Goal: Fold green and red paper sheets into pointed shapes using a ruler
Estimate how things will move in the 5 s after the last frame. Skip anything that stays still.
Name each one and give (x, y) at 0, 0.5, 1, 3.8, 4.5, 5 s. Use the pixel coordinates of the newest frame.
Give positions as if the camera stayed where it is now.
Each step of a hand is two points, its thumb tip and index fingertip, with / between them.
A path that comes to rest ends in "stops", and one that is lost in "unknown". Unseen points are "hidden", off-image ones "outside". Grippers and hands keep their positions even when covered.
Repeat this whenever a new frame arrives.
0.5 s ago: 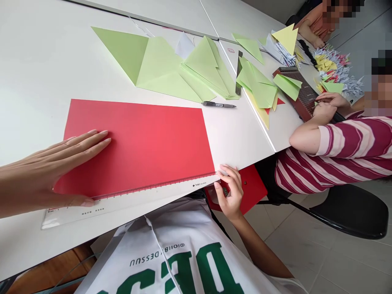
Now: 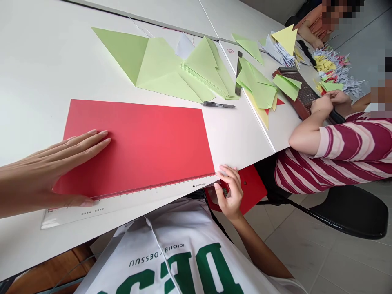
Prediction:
red paper sheet: hidden hidden (155, 156) (144, 147) (148, 149) (139, 153)
clear plastic ruler: (141, 198) (150, 198) (161, 203) (142, 199) (145, 202) (144, 208)
right hand: (218, 184)/(217, 176) (218, 188)/(217, 181) (219, 191)/(219, 186) (218, 186)/(216, 179) (217, 189)/(221, 174) (214, 194)/(203, 189)

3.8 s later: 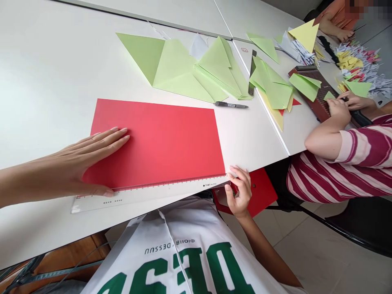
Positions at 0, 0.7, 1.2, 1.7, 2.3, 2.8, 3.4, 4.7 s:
red paper sheet: (158, 143) (162, 145) (153, 149) (133, 155) (111, 157) (114, 157) (114, 156) (121, 153)
clear plastic ruler: (156, 192) (158, 195) (157, 200) (205, 148) (191, 152) (186, 149) (187, 150) (191, 142)
left hand: (121, 186)/(123, 136) (116, 192)/(123, 138) (102, 190)/(110, 143) (93, 174)/(97, 147) (164, 156)/(169, 130) (167, 129)/(167, 106) (168, 130)/(167, 106) (173, 127)/(171, 104)
right hand: (228, 185)/(226, 178) (227, 188)/(231, 173) (223, 193)/(214, 187) (217, 190)/(219, 170) (207, 193)/(203, 173) (205, 191)/(201, 174) (204, 192)/(202, 173) (211, 193)/(210, 174)

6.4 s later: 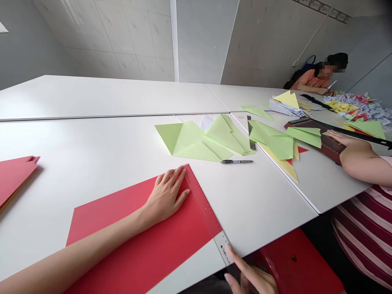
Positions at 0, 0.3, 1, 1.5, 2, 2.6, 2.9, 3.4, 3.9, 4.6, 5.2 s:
red paper sheet: (147, 230) (146, 231) (148, 223) (146, 235) (164, 243) (179, 229) (181, 227) (192, 230) (183, 220) stops
clear plastic ruler: (206, 212) (206, 209) (207, 202) (208, 212) (195, 202) (180, 190) (180, 190) (186, 184) (178, 182) stops
black and grey pen: (237, 162) (237, 162) (237, 162) (237, 162) (237, 162) (238, 157) (249, 158) (195, 197) (188, 201) stops
left hand: (188, 189)/(186, 170) (189, 188)/(188, 169) (193, 187)/(190, 167) (190, 192)/(188, 171) (178, 261)/(177, 221) (171, 234)/(185, 216) (169, 248)/(180, 217) (169, 237)/(188, 224) (167, 222)/(170, 196) stops

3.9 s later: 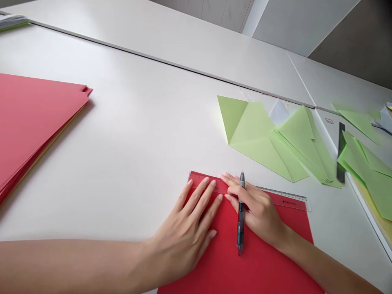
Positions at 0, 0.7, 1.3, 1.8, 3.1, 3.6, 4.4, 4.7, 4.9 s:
red paper sheet: (239, 243) (235, 241) (235, 240) (235, 240) (243, 233) (244, 230) stops
clear plastic ruler: (248, 192) (247, 191) (247, 191) (247, 190) (247, 184) stops
black and grey pen: (241, 212) (244, 214) (245, 214) (244, 214) (299, 180) (297, 176) stops
left hand: (210, 226)/(223, 198) (210, 226)/(220, 195) (210, 227)/(220, 195) (211, 226)/(220, 194) (214, 221)/(227, 190) stops
right hand: (230, 195)/(224, 195) (237, 194)/(229, 198) (237, 195)/(229, 198) (238, 194)/(229, 199) (274, 166)/(263, 166) (256, 171)/(270, 187) stops

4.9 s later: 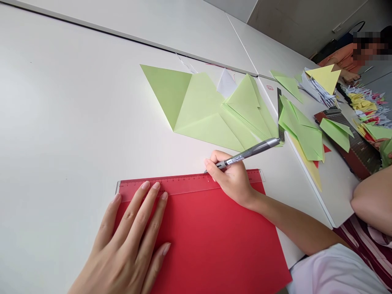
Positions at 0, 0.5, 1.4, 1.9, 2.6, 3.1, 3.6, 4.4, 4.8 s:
red paper sheet: (199, 238) (200, 247) (204, 280) (201, 273) (196, 277) outside outside (203, 281) (169, 289)
clear plastic ruler: (193, 183) (193, 185) (199, 194) (198, 191) (195, 187) (205, 211) (243, 223) (284, 201) (245, 191)
black and grey pen: (243, 155) (245, 152) (242, 204) (239, 202) (243, 214) (257, 257) (296, 282) (331, 291) (287, 250)
left hand: (163, 243)/(170, 201) (165, 245)/(170, 201) (165, 253)/(177, 223) (162, 254)/(182, 227) outside/(149, 276) outside outside (90, 275)/(149, 246) (175, 265)/(171, 214)
right hand: (206, 163)/(222, 176) (209, 156)/(218, 171) (225, 187)/(220, 189) (223, 187)/(216, 178) (225, 194)/(215, 184) (238, 224)/(229, 214) (262, 269)/(281, 267) (319, 263)/(325, 275) (280, 227)/(285, 235)

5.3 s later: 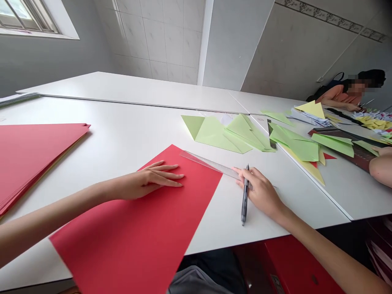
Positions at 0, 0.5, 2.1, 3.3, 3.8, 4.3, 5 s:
red paper sheet: (147, 216) (148, 199) hidden hidden hidden hidden (156, 183)
clear plastic ruler: (219, 168) (214, 190) (214, 197) (212, 191) (213, 191) (208, 185) (201, 176)
black and grey pen: (245, 195) (241, 215) (251, 209) (249, 208) (249, 208) (251, 188) (207, 143)
left hand: (162, 179)/(182, 185) (176, 178)/(187, 163) unknown
right hand: (239, 180)/(234, 178) (231, 207)/(220, 189) (238, 210)/(236, 208) (237, 204)/(237, 206) (236, 204)/(235, 206) (243, 194)/(238, 191) (188, 150)/(193, 154)

